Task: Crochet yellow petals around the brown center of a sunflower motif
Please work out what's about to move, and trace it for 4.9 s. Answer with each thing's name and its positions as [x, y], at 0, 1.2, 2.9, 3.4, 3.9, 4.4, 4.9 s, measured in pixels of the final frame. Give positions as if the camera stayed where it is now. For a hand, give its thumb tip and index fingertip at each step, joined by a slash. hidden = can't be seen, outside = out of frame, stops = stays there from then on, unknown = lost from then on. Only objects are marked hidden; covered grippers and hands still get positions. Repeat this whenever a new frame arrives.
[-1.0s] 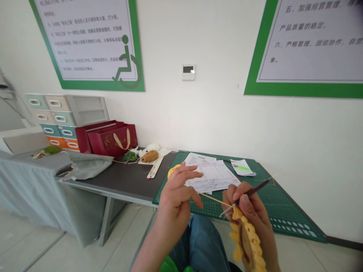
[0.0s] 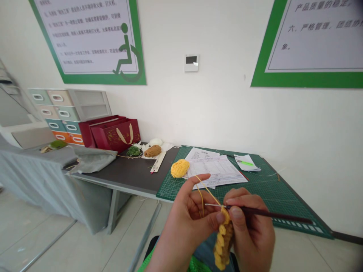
dark-handled crochet hook: [258, 212] [262, 213] hidden [256, 207] [253, 243] [265, 211] [260, 210]
yellow and brown crocheted sunflower: [223, 238] [226, 243] [229, 218] [224, 243] [232, 243] [226, 258] [228, 254]
left hand: [235, 217]/[210, 177] [235, 219]/[213, 183] [232, 213]/[210, 181] [234, 220]/[215, 185] [235, 235]/[226, 193] [224, 260]/[233, 213] [242, 251]/[231, 201]
right hand: [235, 206]/[231, 206] [257, 214]/[247, 215] [227, 223]/[236, 230] [248, 205]/[243, 216] [247, 234]/[243, 232] [268, 212]/[254, 225] [262, 208]/[251, 219]

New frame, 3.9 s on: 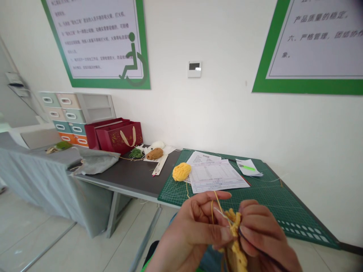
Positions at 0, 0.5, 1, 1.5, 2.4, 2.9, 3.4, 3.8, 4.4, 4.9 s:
dark-handled crochet hook: [255, 247] [268, 216] [262, 214] [250, 212] [250, 217] [252, 217] [256, 214] [277, 222] [273, 253] [286, 239]
yellow and brown crocheted sunflower: [235, 246] [229, 260] [231, 257] [223, 257] [228, 247] [231, 248] [225, 250] [223, 251] [226, 247] [229, 256]
left hand: [238, 238]/[229, 197] [227, 262]/[236, 217] [245, 254]/[233, 205] [244, 251]/[235, 216] [230, 216]/[194, 169] [233, 218]/[194, 169] [230, 222]/[204, 177] [230, 219]/[206, 180] [231, 224]/[205, 179] [232, 226]/[213, 185]
right hand: [250, 237]/[246, 236] [271, 217]/[257, 229] [264, 212]/[253, 223] [251, 206]/[245, 225] [236, 216]/[233, 218] [237, 217]/[235, 217] [252, 218]/[245, 218] [258, 223]/[254, 222] [253, 242]/[252, 242] [264, 235]/[261, 229]

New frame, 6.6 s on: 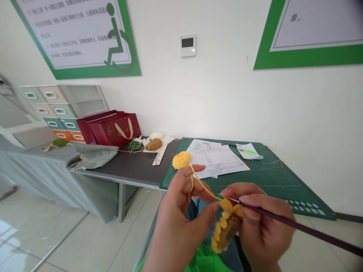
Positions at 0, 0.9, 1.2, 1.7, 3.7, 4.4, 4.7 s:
dark-handled crochet hook: [286, 221] [288, 228] [292, 212] [288, 220] [275, 244] [247, 227] [235, 220]
yellow and brown crocheted sunflower: [226, 226] [231, 232] [223, 230] [223, 230] [219, 238] [221, 233] [221, 230]
left hand: [220, 203]/[204, 169] [230, 209]/[208, 175] [229, 208]/[207, 174] [230, 206]/[206, 175] [225, 215]/[207, 169] [229, 208]/[198, 163] [231, 209]/[200, 165]
right hand: [243, 205]/[242, 202] [252, 210]/[263, 215] [266, 212]/[262, 211] [259, 217]/[259, 214] [262, 238]/[258, 241] unknown

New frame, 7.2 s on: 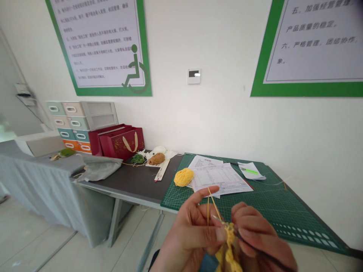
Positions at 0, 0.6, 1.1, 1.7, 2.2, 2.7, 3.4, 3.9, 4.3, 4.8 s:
dark-handled crochet hook: [250, 217] [250, 215] [261, 231] [263, 218] [283, 243] [281, 258] [249, 252] [241, 239] [248, 249] [254, 242]
yellow and brown crocheted sunflower: [229, 252] [212, 256] [223, 251] [221, 258] [219, 257] [218, 257] [227, 259] [228, 255] [223, 235] [221, 232]
left hand: [233, 235]/[218, 188] [232, 233]/[211, 180] [239, 234]/[206, 175] [233, 226]/[219, 188] [229, 218]/[220, 191] [228, 218]/[220, 192] [242, 230]/[219, 188] [248, 235]/[217, 189] [225, 213]/[209, 181] [222, 219]/[214, 185]

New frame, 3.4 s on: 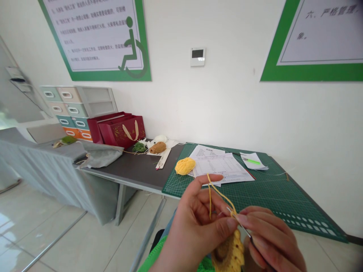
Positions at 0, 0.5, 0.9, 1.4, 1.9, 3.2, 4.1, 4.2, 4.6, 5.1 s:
dark-handled crochet hook: [252, 242] [244, 228] [252, 240] [261, 235] [268, 206] hidden [238, 215] [241, 220] [280, 226] [276, 233]
yellow and brown crocheted sunflower: [230, 249] [230, 244] [226, 225] [224, 222] [217, 234] [228, 241] [222, 239] [227, 244] [231, 247] [225, 246]
left hand: [250, 223]/[223, 178] [255, 227]/[221, 179] [228, 204]/[213, 170] [225, 209]/[218, 175] [233, 215]/[220, 179] [246, 224]/[219, 175] [247, 226]/[218, 173] [249, 230]/[227, 179] [247, 244]/[227, 175] [251, 233]/[225, 175]
right hand: [242, 250]/[245, 246] [235, 228]/[246, 236] [241, 231]/[241, 233] [249, 219]/[245, 222] [256, 201]/[251, 215] unknown

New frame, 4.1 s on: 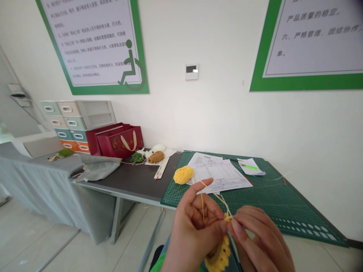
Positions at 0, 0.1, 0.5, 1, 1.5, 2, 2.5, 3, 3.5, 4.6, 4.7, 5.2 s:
dark-handled crochet hook: [234, 223] [237, 227] [270, 231] [268, 238] [266, 219] [266, 214] [276, 219] [289, 228] [271, 243] [258, 212] [258, 212] [252, 212]
yellow and brown crocheted sunflower: [220, 248] [224, 253] [227, 254] [222, 254] [223, 256] [223, 253] [222, 257] [224, 256] [227, 253] [220, 248] [220, 248] [223, 248]
left hand: [241, 232]/[214, 181] [242, 236]/[222, 187] [240, 250]/[222, 183] [244, 239]/[220, 183] [236, 255]/[232, 195] [244, 238]/[228, 193] [242, 241]/[229, 197] [241, 243]/[228, 198] [247, 236]/[227, 195] [235, 232]/[226, 195] [238, 234]/[226, 193] [239, 236]/[225, 188]
right hand: [228, 228]/[234, 227] [231, 230]/[242, 233] [264, 232]/[256, 233] [241, 225]/[243, 227] [270, 213]/[261, 223] [262, 217]/[254, 219] [274, 222]/[264, 221] [270, 229]/[266, 226] [251, 234]/[251, 232] [259, 208]/[251, 222] [257, 207]/[251, 222] [247, 202]/[247, 224]

